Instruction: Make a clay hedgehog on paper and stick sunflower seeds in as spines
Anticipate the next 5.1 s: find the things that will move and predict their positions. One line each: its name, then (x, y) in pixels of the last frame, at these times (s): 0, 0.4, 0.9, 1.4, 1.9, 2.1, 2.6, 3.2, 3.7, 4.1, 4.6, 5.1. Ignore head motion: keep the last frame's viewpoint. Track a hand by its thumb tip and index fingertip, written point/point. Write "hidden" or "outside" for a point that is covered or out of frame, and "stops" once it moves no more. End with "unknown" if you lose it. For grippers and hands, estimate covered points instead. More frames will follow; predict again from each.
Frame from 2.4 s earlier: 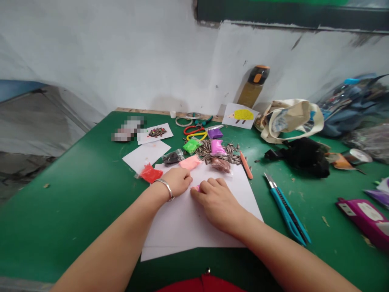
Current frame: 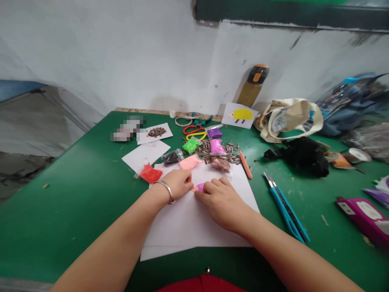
white card with pink clay hedgehog: (204, 192) (204, 192) (204, 193) (205, 194) (206, 195) (209, 195) (210, 189) (209, 184) stops
left hand: (191, 185)/(189, 187) (193, 185)/(189, 187) (188, 181)/(188, 187) (185, 181)/(189, 186) (187, 180)/(189, 186) (187, 180)/(189, 186) (188, 181)/(190, 188) (193, 181)/(196, 186) (193, 181)/(197, 182) (193, 181)/(197, 182) (193, 181)/(197, 182) (197, 186)/(203, 187)
right hand: (207, 199)/(197, 195) (208, 199)/(198, 196) (206, 193)/(197, 190) (202, 194)/(194, 193) (212, 186)/(200, 180) (226, 179)/(222, 183) (222, 172)/(215, 173) (222, 184)/(210, 181) (223, 182)/(209, 176) (219, 185)/(210, 185) (221, 184)/(212, 185) (232, 188)/(214, 189)

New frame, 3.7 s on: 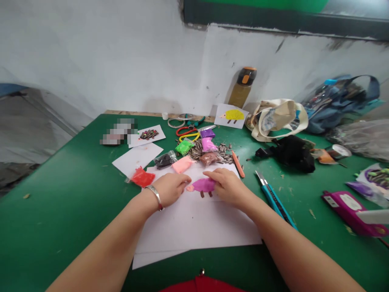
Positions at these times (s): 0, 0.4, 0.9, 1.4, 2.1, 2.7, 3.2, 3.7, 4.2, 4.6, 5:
left hand: (186, 183)/(191, 183) (186, 183)/(191, 184) (186, 183)/(191, 184) (190, 188)/(196, 189) (193, 188)/(198, 189) (193, 189)/(197, 191) (191, 188)/(196, 190) (187, 190)/(192, 193) (185, 190)/(191, 192) (183, 190)/(188, 193) (180, 188)/(187, 191)
right hand: (216, 183)/(202, 177) (213, 186)/(204, 186) (214, 185)/(205, 187) (225, 189)/(208, 190) (226, 185)/(209, 179) (224, 186)/(207, 180) (222, 186)/(204, 179) (212, 191)/(197, 189) (204, 194)/(194, 192) (202, 192)/(194, 191) (200, 194)/(190, 191)

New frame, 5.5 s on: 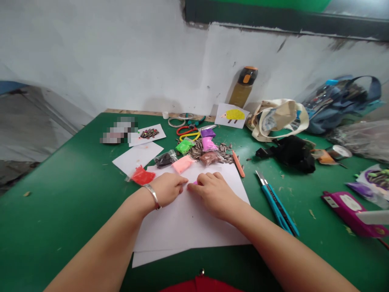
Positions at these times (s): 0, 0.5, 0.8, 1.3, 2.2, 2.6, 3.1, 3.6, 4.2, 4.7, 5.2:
left hand: (181, 187)/(187, 189) (184, 190)/(189, 190) (184, 190)/(188, 193) (183, 189)/(190, 191) (183, 187)/(189, 190) (183, 189)/(189, 192) (189, 192)/(188, 198) (187, 193)/(187, 199) (185, 195)/(185, 200) (186, 196)/(184, 203) (185, 192)/(187, 198)
right hand: (201, 190)/(193, 190) (196, 189)/(191, 189) (191, 189)/(191, 190) (191, 189)/(190, 190) (190, 190)/(190, 193) (203, 186)/(199, 188) (204, 192)/(194, 191) (205, 192)/(198, 194) (202, 192)/(197, 191) (201, 193)/(198, 194) (202, 197)/(193, 194)

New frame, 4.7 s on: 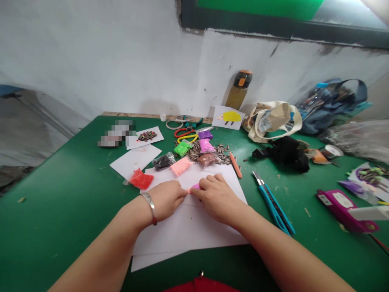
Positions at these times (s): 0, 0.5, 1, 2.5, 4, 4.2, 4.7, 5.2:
left hand: (185, 198)/(183, 205) (184, 194)/(186, 200) (184, 193)/(188, 197) (186, 195)/(190, 199) (185, 194)/(188, 200) (184, 195)/(187, 200) (184, 194)/(189, 197) (187, 191)/(184, 195)
right hand: (200, 194)/(197, 195) (200, 198)/(191, 196) (199, 202)/(193, 201) (198, 194)/(192, 197) (195, 198)/(192, 202) (195, 197)/(192, 201) (202, 190)/(191, 192) (219, 175)/(211, 176)

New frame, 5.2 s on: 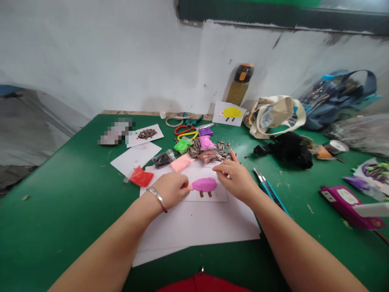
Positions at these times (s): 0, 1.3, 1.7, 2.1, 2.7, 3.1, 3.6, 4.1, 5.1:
left hand: (186, 188)/(184, 192) (192, 185)/(186, 190) (193, 185)/(187, 191) (193, 185)/(189, 189) (192, 184)/(189, 188) (192, 184)/(190, 188) (192, 184)/(189, 188) (187, 179)/(189, 185) (191, 185)/(196, 186)
right hand: (219, 172)/(211, 173) (216, 174)/(210, 177) (216, 174)/(211, 179) (216, 175)/(211, 180) (216, 175)/(212, 179) (216, 175)/(212, 180) (215, 175)/(211, 180) (224, 173)/(217, 176) (220, 183)/(210, 185)

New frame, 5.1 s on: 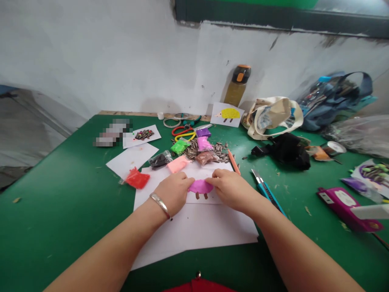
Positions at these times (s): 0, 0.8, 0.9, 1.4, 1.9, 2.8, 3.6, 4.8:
left hand: (188, 187)/(193, 188) (189, 186)/(195, 189) (189, 186)/(195, 190) (190, 186)/(195, 191) (189, 187)/(196, 189) (189, 187)/(195, 188) (189, 187)/(196, 190) (186, 178)/(189, 178)
right hand: (217, 185)/(207, 186) (224, 182)/(208, 179) (224, 184)/(209, 183) (226, 192)/(211, 194) (217, 195)/(203, 196) (210, 200)/(199, 202) (225, 196)/(207, 199) (217, 175)/(207, 175)

